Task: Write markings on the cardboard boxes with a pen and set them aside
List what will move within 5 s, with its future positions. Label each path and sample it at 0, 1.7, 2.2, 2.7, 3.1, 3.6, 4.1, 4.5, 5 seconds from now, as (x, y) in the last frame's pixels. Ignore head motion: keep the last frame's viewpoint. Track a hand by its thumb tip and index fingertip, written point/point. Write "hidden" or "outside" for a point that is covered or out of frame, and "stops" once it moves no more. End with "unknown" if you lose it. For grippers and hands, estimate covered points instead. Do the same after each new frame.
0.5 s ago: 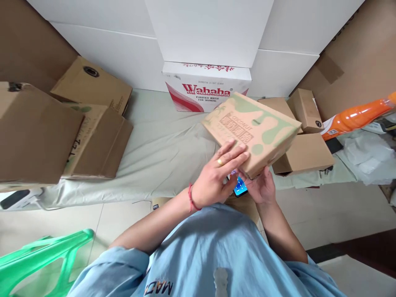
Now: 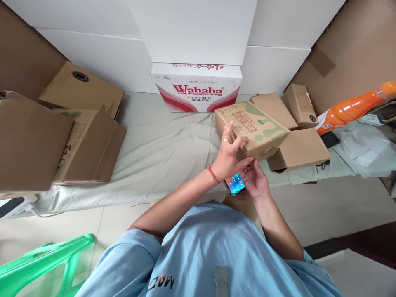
plain brown cardboard box: (28, 142) (28, 142) (37, 156) (46, 170) (182, 172) (174, 173) (176, 172) (186, 174) (199, 167)
black smartphone: (235, 182) (224, 172) (225, 172) (226, 171) (240, 173) (252, 172) (302, 150) (297, 154) (297, 154)
right hand: (254, 160)/(249, 158) (223, 183)/(237, 165) (227, 181)/(233, 166) (228, 182)/(235, 165) (239, 184)/(250, 168) (249, 182)/(265, 170) (292, 158)/(319, 149) (234, 186)/(236, 168) (230, 182)/(230, 172)

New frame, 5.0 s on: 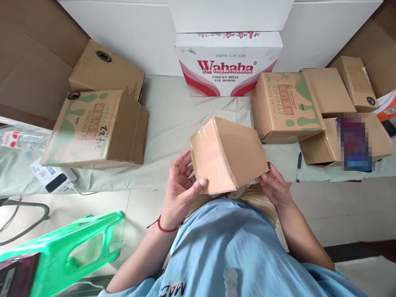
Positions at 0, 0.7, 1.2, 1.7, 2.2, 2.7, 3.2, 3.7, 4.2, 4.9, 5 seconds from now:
plain brown cardboard box: (228, 155) (226, 164) (240, 165) (229, 164) (224, 170) (232, 169) (228, 172) (213, 168) (234, 169) (229, 170) (229, 173)
left hand: (206, 178)/(192, 153) (200, 185)/(199, 158) (210, 190)/(202, 161) (186, 176)/(193, 167) (186, 175)/(187, 166) (200, 190)/(193, 170) (184, 186)/(183, 168) (181, 180)/(174, 166) (211, 220)/(200, 191) (193, 186)/(196, 177) (201, 183)/(200, 180)
right hand: (261, 173)/(257, 163) (263, 175)/(255, 163) (268, 179)/(269, 163) (265, 183)/(266, 164) (272, 193)/(273, 171) (271, 169)/(262, 165) (259, 185)/(259, 166) (263, 193)/(271, 159) (274, 171)/(267, 165) (280, 179)/(263, 163) (271, 179)/(259, 164)

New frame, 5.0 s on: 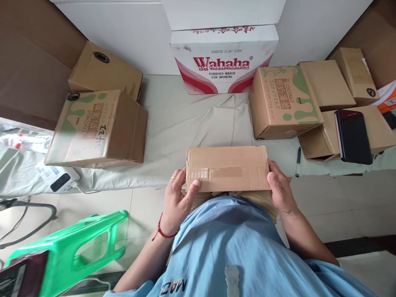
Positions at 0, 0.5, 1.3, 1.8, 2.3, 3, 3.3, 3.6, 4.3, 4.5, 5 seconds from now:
plain brown cardboard box: (227, 168) (226, 154) (209, 156) (213, 147) stops
black pen: (298, 160) (298, 160) (299, 158) (287, 164) (288, 169) (276, 170) (274, 167) (277, 169) (282, 173) (277, 175) (282, 180)
left hand: (199, 179)/(199, 176) (200, 188)/(194, 168) (215, 185)/(220, 176) (236, 170)/(238, 158) (235, 170)/(240, 159) (237, 170)/(241, 157) (237, 170)/(240, 157) (237, 169)/(241, 157) (237, 169)/(240, 157) (238, 170)/(240, 156) (233, 168)/(240, 156)
right hand: (269, 173)/(257, 159) (262, 176)/(264, 158) (296, 165)/(301, 160) (286, 161)/(279, 157) (288, 157)/(275, 163) (250, 169)/(249, 167) (249, 167)/(249, 165) (252, 167)/(252, 165) (256, 169)/(256, 168) (250, 171)/(251, 167) (256, 173)/(256, 170)

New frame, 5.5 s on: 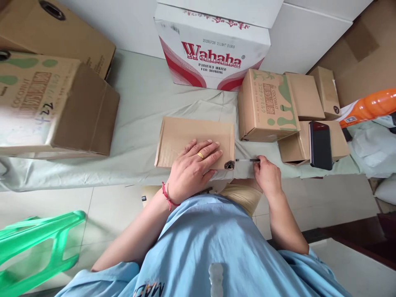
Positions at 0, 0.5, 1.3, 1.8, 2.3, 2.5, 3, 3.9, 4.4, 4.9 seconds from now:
plain brown cardboard box: (196, 144) (196, 144) (196, 144) (196, 144) (196, 144) (196, 144) (196, 144) (196, 144) (197, 147) (225, 149)
black smartphone: (321, 145) (320, 144) (316, 142) (264, 177) (231, 182) (232, 182) (233, 182) (270, 159) (270, 163) (270, 163)
left hand: (214, 167)/(222, 152) (213, 166)/(223, 161) (206, 167)/(224, 167) (209, 167)/(216, 164) stops
right hand: (256, 163)/(256, 158) (306, 155)/(337, 155) (297, 154)/(317, 154) (251, 196)/(273, 174) (222, 197)/(246, 177) (220, 197)/(247, 176) (222, 196)/(248, 176) (260, 170)/(278, 163) (223, 156)/(219, 152) (257, 173)/(250, 159)

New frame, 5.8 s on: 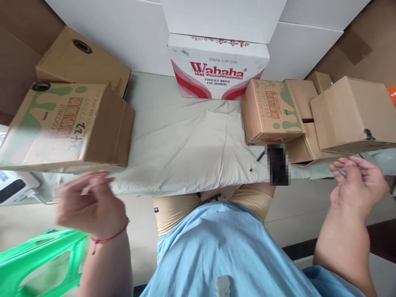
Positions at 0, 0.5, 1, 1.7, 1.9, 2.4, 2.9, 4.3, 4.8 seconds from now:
green-printed cardboard box numbered 2422: (69, 125) (106, 138) (133, 147) (205, 157) (207, 158) (211, 184) (223, 182) (193, 183) (193, 169)
right hand: (340, 158)/(348, 160) (279, 164)/(278, 163) (215, 162)/(215, 162) (258, 161)/(242, 158) (255, 165)/(243, 164) (255, 178)/(254, 166) (256, 178)/(256, 172) (232, 200)/(241, 170) (236, 146)/(235, 134)

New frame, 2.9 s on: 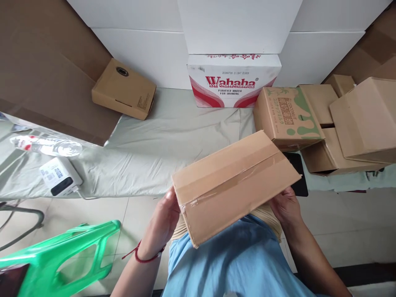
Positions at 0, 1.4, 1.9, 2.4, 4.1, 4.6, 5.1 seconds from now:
green-printed cardboard box numbered 2422: (235, 188) (206, 184) (207, 172) (211, 159) (223, 183) (214, 167) (208, 160)
right hand: (270, 186)/(270, 179) (244, 205)/(253, 174) (248, 152)/(247, 140) (254, 151)/(250, 138) unknown

